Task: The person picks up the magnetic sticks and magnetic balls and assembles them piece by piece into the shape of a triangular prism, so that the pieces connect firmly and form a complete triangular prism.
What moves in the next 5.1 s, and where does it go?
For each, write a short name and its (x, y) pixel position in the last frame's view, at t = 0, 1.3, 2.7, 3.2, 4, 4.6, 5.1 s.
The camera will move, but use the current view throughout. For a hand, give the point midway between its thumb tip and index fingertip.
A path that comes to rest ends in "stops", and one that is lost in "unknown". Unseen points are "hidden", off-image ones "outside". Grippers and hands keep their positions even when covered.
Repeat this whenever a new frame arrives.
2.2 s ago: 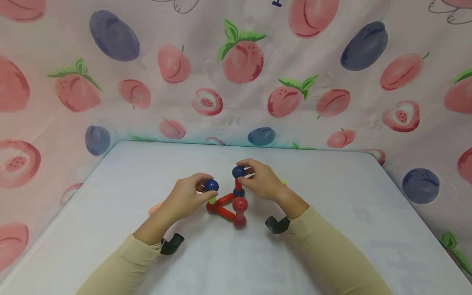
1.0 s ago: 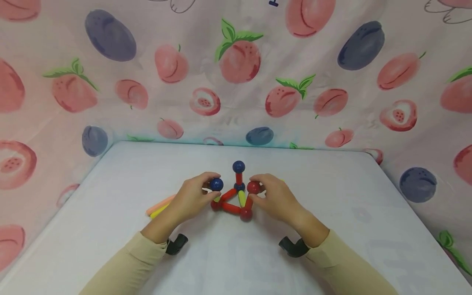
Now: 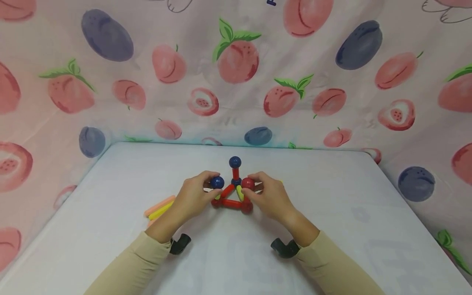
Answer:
long peach magnetic stick: hidden hidden (193, 208) (221, 185) (231, 185) (234, 189) (235, 190)
left hand: (222, 183) (184, 204) (201, 205) (229, 185) (237, 187) (240, 189) (242, 189)

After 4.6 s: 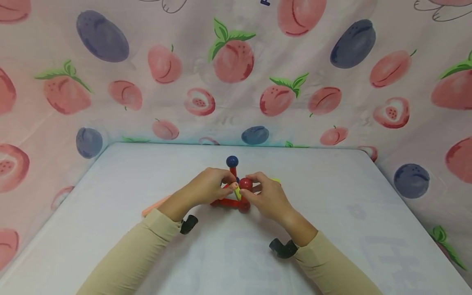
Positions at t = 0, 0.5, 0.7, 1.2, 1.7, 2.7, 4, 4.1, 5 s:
long peach magnetic stick: (231, 188) (232, 189) (231, 190) (231, 191) (231, 192) (219, 193) hidden hidden (217, 177)
left hand: (237, 188) (239, 188) (239, 189) (240, 189) (234, 185) (215, 174) (225, 190) (219, 187) (210, 177)
right hand: (244, 185) (246, 183) (246, 183) (246, 185) (245, 185) (233, 194) (236, 166) (237, 169) (237, 181)

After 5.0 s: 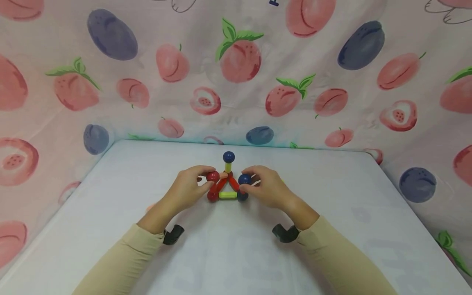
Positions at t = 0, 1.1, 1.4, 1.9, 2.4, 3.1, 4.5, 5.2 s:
long yellow magnetic stick: (164, 208) (164, 208) (169, 207) (172, 203) (176, 207) (189, 202) (229, 179) (232, 181)
left hand: (215, 176) (193, 181) (179, 195) (177, 203) (181, 208) (197, 202) (232, 180) (235, 182)

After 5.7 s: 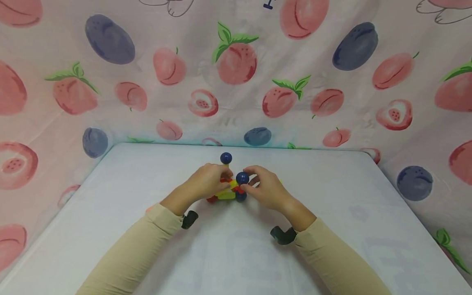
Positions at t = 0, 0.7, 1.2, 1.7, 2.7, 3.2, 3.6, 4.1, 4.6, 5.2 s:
long yellow magnetic stick: (230, 186) (226, 188) (219, 189) (212, 191) (211, 193) (212, 181) (214, 178) stops
left hand: (233, 182) (214, 177) (209, 173) (204, 169) (228, 191) (208, 183) (204, 178) (206, 178) (206, 179) (188, 178)
right hand: (243, 178) (241, 179) (236, 188) (230, 193) (233, 167) (233, 182) (230, 190) (236, 180) stops

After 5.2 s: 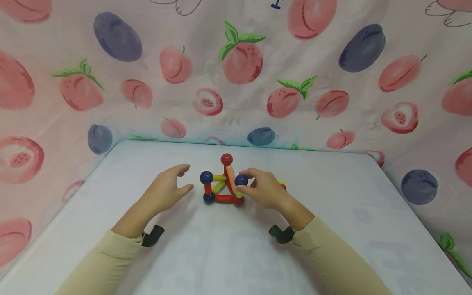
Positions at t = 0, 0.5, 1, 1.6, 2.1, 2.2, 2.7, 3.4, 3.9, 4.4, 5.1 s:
long peach magnetic stick: hidden (168, 200) (171, 205) (189, 195) (213, 182) (218, 181) (224, 181) (226, 187) (226, 189) stops
left hand: (192, 176) (174, 193) (174, 204) (198, 194) (219, 183) (222, 182) (228, 181) (230, 188) (230, 189) (231, 190) (211, 176)

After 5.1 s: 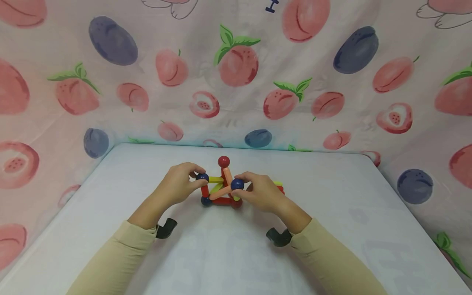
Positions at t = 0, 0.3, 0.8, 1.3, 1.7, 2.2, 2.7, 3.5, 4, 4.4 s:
long peach magnetic stick: (229, 178) (229, 178) (228, 178) (229, 178) (228, 177) (228, 178) (231, 179) (233, 182) (229, 190) (220, 195)
long peach magnetic stick: (221, 193) (221, 193) (220, 193) (221, 193) (221, 193) (221, 193) (218, 196) hidden hidden (210, 183)
left hand: (208, 179) (208, 179) (207, 178) (209, 180) (209, 180) (210, 180) (206, 176) (232, 194) (224, 194) (207, 187)
right hand: (234, 186) (234, 186) (234, 186) (234, 186) (235, 187) (235, 188) (230, 194) (238, 165) (236, 169) (237, 180)

